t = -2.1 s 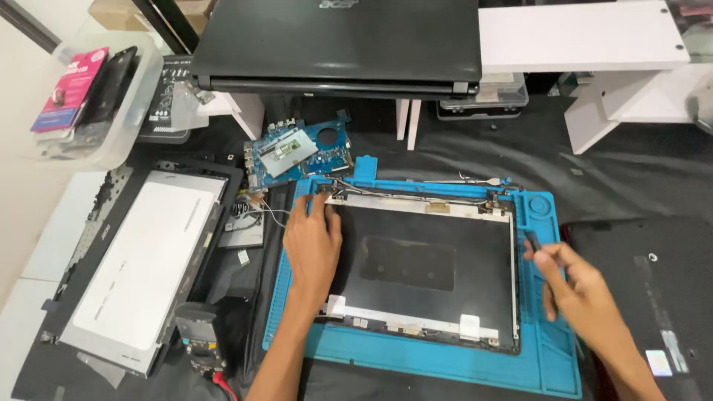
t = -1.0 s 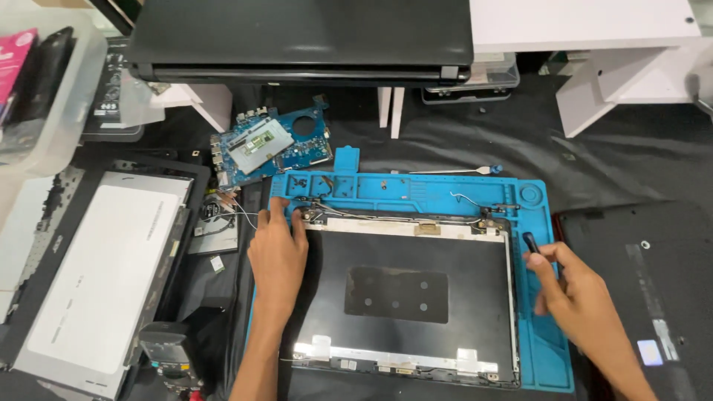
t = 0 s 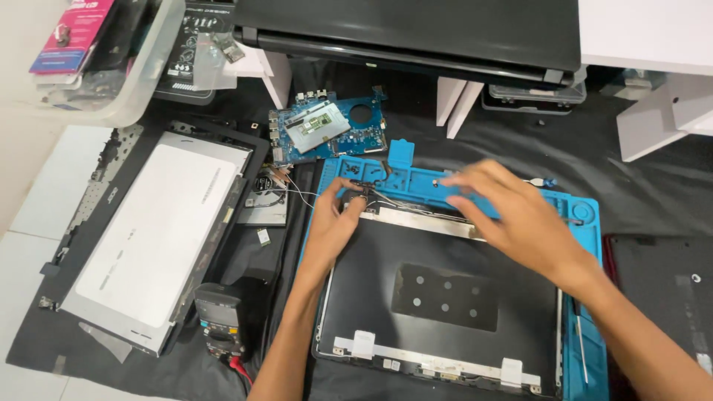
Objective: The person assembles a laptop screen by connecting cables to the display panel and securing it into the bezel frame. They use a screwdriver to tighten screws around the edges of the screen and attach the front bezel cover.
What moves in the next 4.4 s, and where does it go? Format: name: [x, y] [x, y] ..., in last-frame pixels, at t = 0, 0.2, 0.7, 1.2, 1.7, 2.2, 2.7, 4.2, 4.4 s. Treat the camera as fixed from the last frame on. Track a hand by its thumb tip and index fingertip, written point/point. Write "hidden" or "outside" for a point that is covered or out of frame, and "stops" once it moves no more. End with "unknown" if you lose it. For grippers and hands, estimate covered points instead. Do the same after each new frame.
left hand: [362, 201]/[361, 194] [363, 202]/[369, 193] [383, 205]/[370, 199] [384, 209]/[371, 204] [383, 213]/[370, 206] [376, 215]/[368, 205] [371, 218]/[367, 204] [362, 226]/[364, 205] [369, 225]/[367, 204]
right hand: [454, 206]/[447, 183] [393, 187]/[377, 157] [385, 193]/[385, 178] [422, 216]/[411, 209] [422, 222]/[413, 226] [413, 223]/[421, 227] [399, 225]/[433, 222] [416, 226]/[415, 213] [417, 215]/[416, 201]

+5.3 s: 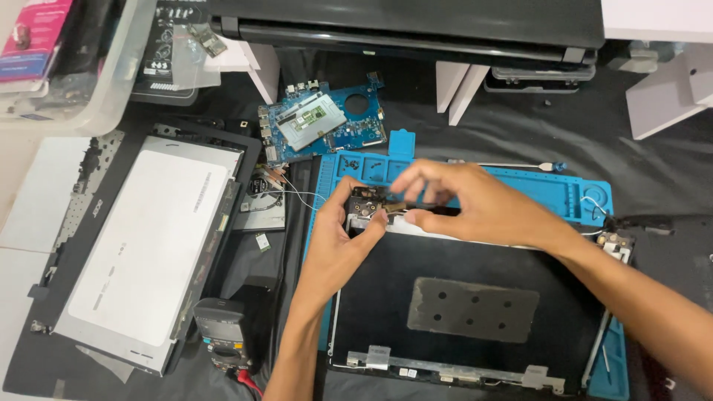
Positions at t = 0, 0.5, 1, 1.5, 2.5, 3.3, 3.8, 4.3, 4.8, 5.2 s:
black laptop lid with hinges and cables: [472, 301] [472, 304] [474, 305] [474, 305] [474, 293] [463, 307] [482, 261] [486, 253] [472, 249] [462, 246]
left hand: [387, 213]/[379, 201] [382, 209]/[376, 206] [384, 208]/[379, 206] [383, 205]/[380, 203] [378, 194]/[370, 190] [454, 153]/[455, 145] [568, 178]/[566, 147] [401, 237]/[398, 218] [381, 241]/[396, 223] [372, 238]/[380, 228]
right hand: [409, 222]/[399, 197] [400, 218]/[409, 211] [398, 193]/[392, 178] [415, 202]/[396, 191] outside [537, 280]/[510, 261] [543, 293]/[537, 273] [554, 272]/[539, 256] [544, 268]/[546, 233] [557, 278]/[566, 246]

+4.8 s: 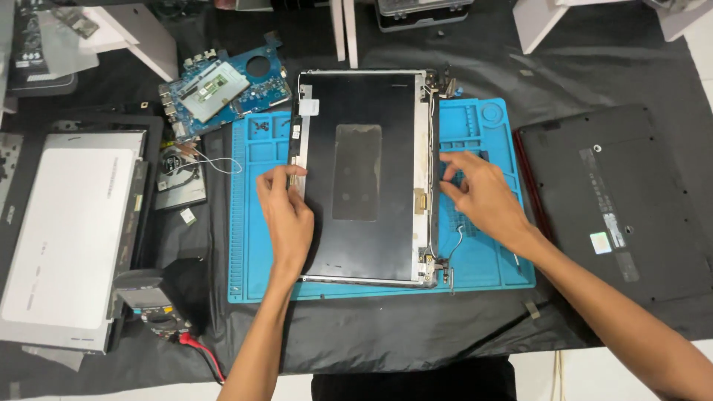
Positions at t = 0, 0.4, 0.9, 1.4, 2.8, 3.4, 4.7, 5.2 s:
black laptop lid with hinges and cables: [362, 178] [355, 179] [360, 185] [346, 183] [371, 170] stops
LCD display panel: [69, 238] [69, 238] [69, 238] [69, 238] [80, 243] [77, 236] [316, 260] [357, 189]
metal tweezers: hidden [448, 177] [458, 172] [468, 168] stops
left hand: [290, 193]/[299, 173] [282, 192]/[287, 181] [274, 190]/[280, 163] [279, 191]/[273, 166] [4, 249]/outside outside [208, 231]/[231, 210] [293, 209]/[293, 190]
right hand: [444, 188]/[440, 156] [454, 194]/[458, 164] [435, 188]/[430, 164] [332, 200]/[284, 195] [110, 206]/[116, 210] [81, 213]/[87, 202] [445, 243]/[388, 262] [458, 203]/[446, 164]

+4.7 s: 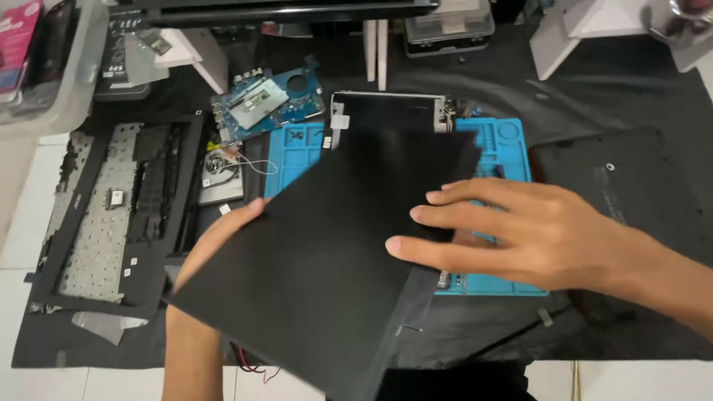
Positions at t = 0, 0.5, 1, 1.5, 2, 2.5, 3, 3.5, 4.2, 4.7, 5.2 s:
LCD display panel: [334, 251] [378, 195] [379, 193] [381, 192] [384, 186] [391, 181] [392, 182] [390, 178] [385, 185] stops
left hand: [244, 214]/[263, 201] [316, 209]/[317, 193] [321, 200]/[323, 188] [328, 201]/[330, 190] [331, 201]/[327, 175] [343, 203]/[332, 174] [349, 209]/[330, 175] [338, 192]/[330, 167] [338, 169]/[322, 144] [338, 175]/[323, 147] [397, 257]/[392, 216]
right hand: [451, 235]/[397, 242] [471, 212]/[462, 175] [464, 207]/[451, 183] [465, 206]/[451, 184] [466, 201]/[451, 182] [456, 210]/[449, 184] [456, 215]/[450, 185] [457, 214]/[451, 186] [465, 211]/[427, 179] [461, 217]/[431, 185] [417, 114]/[414, 99]

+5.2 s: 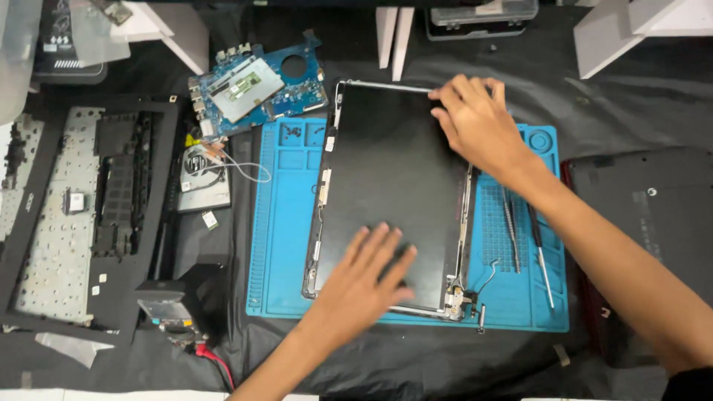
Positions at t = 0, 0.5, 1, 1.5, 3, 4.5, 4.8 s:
black laptop lid with hinges and cables: [394, 200] [394, 200] [394, 200] [394, 200] [395, 193] [408, 222] [397, 228]
LCD display panel: [392, 197] [388, 194] [385, 187] [388, 186] [393, 190] [411, 221] [400, 227]
left hand: [406, 288]/[403, 243] [393, 305]/[411, 275] [404, 312]/[408, 272] [404, 311]/[411, 272] [406, 311]/[414, 276] [386, 106]/[385, 105] [445, 139]/[451, 131]
right hand: [437, 115]/[435, 97] [420, 101]/[429, 98] [421, 99]/[428, 96] [421, 94]/[428, 94] [410, 95]/[433, 82] [474, 138]/[482, 136] [487, 215]/[483, 201]

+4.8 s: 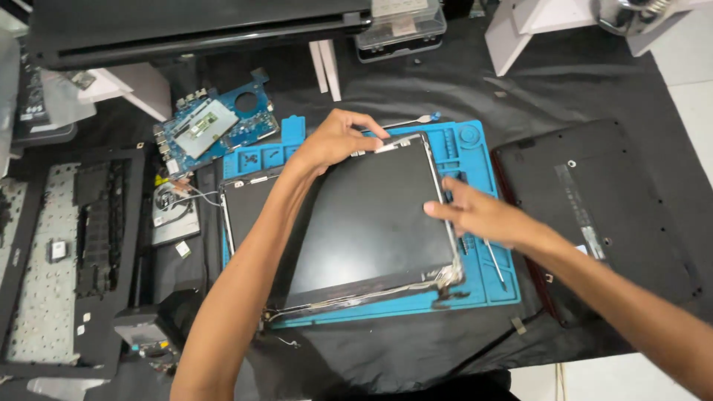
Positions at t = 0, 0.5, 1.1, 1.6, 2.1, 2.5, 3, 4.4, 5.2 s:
black-handled screwdriver: [490, 252] [490, 252] [502, 198] [495, 160] [493, 154] [500, 144] [493, 138] [494, 134] [500, 133]
left hand: [380, 147]/[385, 140] [397, 167]/[402, 163] [393, 167]/[389, 166] [321, 144]/[322, 140] [333, 147]/[326, 140] [359, 152]/[347, 149] [400, 158]/[403, 152] [413, 142]/[412, 141] [257, 168]/[242, 161]
right hand: [427, 208]/[427, 197] [471, 203]/[490, 180] [502, 176]/[494, 170] [526, 145]/[526, 141] [523, 140]/[526, 138] [528, 136]/[536, 127] [527, 132]/[531, 128] [524, 135]/[534, 128] [538, 135]/[541, 124]

